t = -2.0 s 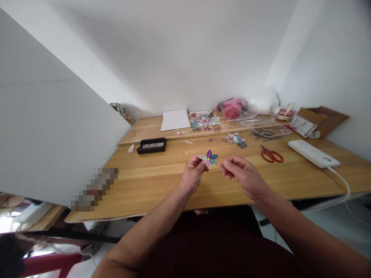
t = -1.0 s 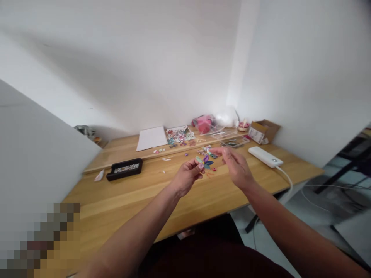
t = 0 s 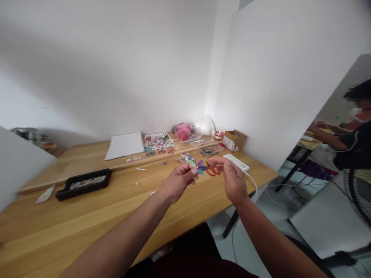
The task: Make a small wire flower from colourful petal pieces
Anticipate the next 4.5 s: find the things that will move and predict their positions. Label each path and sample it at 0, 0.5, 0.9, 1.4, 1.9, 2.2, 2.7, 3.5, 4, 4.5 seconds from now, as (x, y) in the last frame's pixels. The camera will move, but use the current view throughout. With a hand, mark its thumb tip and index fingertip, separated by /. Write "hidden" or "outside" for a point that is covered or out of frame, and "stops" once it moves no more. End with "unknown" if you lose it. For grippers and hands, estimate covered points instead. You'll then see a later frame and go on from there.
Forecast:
multicoloured petal flower: (198, 168) (189, 173) (190, 172) (192, 168) (209, 154) (216, 154) (220, 158) (212, 163) (211, 173) (195, 167)
left hand: (199, 170)/(198, 172) (190, 176)/(189, 176) (189, 174)/(187, 175) (193, 170)/(191, 173) (210, 158)/(205, 161) (215, 156)/(212, 159) (218, 160)/(217, 164) (214, 167)/(208, 170) (211, 175)/(208, 175) (196, 170)/(192, 172)
right hand: (224, 162)/(210, 162) (203, 178)/(198, 178) (199, 179)/(198, 181) (202, 176)/(201, 181) (219, 173)/(217, 177) (233, 156)/(231, 156) (224, 154)/(223, 154) (215, 157)/(215, 160) (206, 164)/(206, 166) (203, 165)/(200, 166)

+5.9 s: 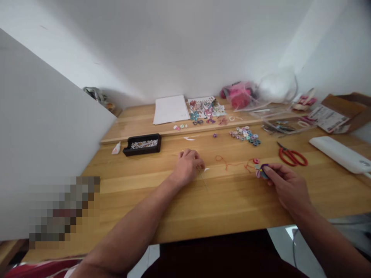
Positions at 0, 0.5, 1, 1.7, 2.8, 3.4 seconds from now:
multicoloured petal flower: (262, 171) (261, 170) (260, 167) (259, 165) (223, 176) (214, 119)
left hand: (196, 164)/(204, 167) (202, 163)/(207, 169) (218, 186)/(222, 193) (211, 179)/(220, 185) (223, 175)/(223, 175) (203, 158)/(204, 153)
right hand: (262, 166)/(262, 167) (263, 166)/(261, 166) (262, 164)/(263, 163) (263, 162)/(263, 164) (227, 176)/(225, 172) (216, 115)/(215, 116)

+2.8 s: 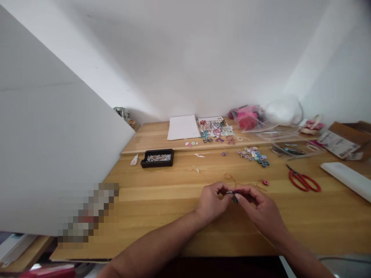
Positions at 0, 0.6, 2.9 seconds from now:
multicoloured petal flower: (233, 195) (223, 140) hidden
stack of white paper sheets: (183, 127) (183, 127) (195, 136)
left hand: (233, 194)/(233, 194) (214, 176)/(215, 171) (167, 145)/(164, 143)
right hand: (237, 195)/(235, 191) (226, 137)/(225, 137) (219, 128)/(197, 137)

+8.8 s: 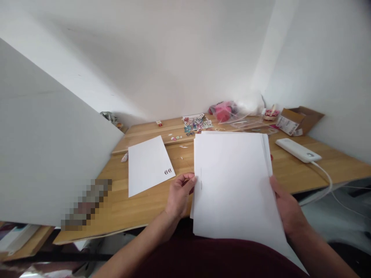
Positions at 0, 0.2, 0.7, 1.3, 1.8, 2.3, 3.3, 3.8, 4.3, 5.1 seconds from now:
stack of white paper sheets: (235, 185) (236, 186) (236, 188) (263, 176) (253, 174) (250, 174) (237, 187) stops
white sheet with thin edge slits: (234, 186) (235, 186) (229, 188) (207, 181) (151, 159) (148, 166) stops
white sheet with petal-shaped cutouts: hidden hidden hidden (263, 176) (253, 176) (249, 174) (235, 187) (237, 188) (236, 188) (229, 185)
left hand: (196, 177)/(195, 179) (196, 177)/(194, 181) (194, 176)/(194, 175) (181, 173)/(177, 175) (136, 160)/(133, 161) (148, 157)/(146, 156) (203, 180)/(199, 168) (201, 181)/(197, 171) (201, 182)/(198, 170) (195, 179)/(193, 180)
right hand: (265, 177)/(252, 174) (264, 177)/(254, 174) (259, 176)/(251, 171) (273, 172)/(270, 167) (279, 172)/(275, 166) (273, 172)/(269, 166) (269, 173)/(253, 171) (269, 173)/(250, 172) (267, 174)/(251, 173) (259, 181)/(251, 175)

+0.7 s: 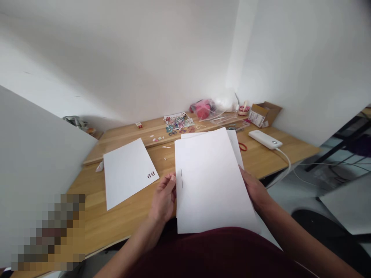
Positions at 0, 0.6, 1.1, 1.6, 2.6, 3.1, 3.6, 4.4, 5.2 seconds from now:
stack of white paper sheets: (216, 182) (238, 167) (230, 166) (227, 166) (217, 181) (217, 182) (217, 181) (219, 182) (231, 182)
white sheet with thin edge slits: (211, 182) (191, 179) (132, 165) (129, 172) stops
white sheet with petal-shaped cutouts: hidden (238, 167) (230, 168) (226, 167) (215, 181) (217, 182) (216, 182) (210, 180) (193, 137)
left hand: (176, 176)/(176, 175) (162, 175)/(159, 178) (112, 169)/(109, 170) (126, 163)/(124, 163) (185, 180)/(181, 168) (184, 181)/(180, 171) (183, 182)/(180, 170) (177, 180)/(176, 180) (165, 144)/(158, 141)
right hand: (234, 167)/(228, 164) (245, 162)/(243, 158) (250, 162)/(247, 157) (245, 163)/(242, 157) (242, 163)/(230, 163) (242, 164)/(228, 165) (241, 165)/(229, 165) (235, 172)/(228, 167) (244, 173)/(237, 168)

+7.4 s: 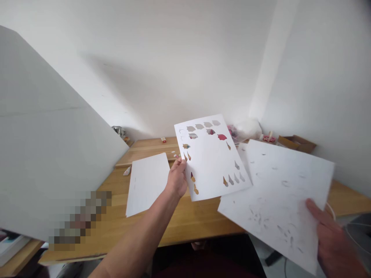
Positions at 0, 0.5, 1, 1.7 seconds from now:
white sheet with petal-shaped cutouts: (210, 157) (205, 160) (212, 169) (215, 177)
left hand: (186, 158)/(185, 161) (182, 162)/(182, 163) (190, 166)/(189, 169) (193, 169)/(192, 172)

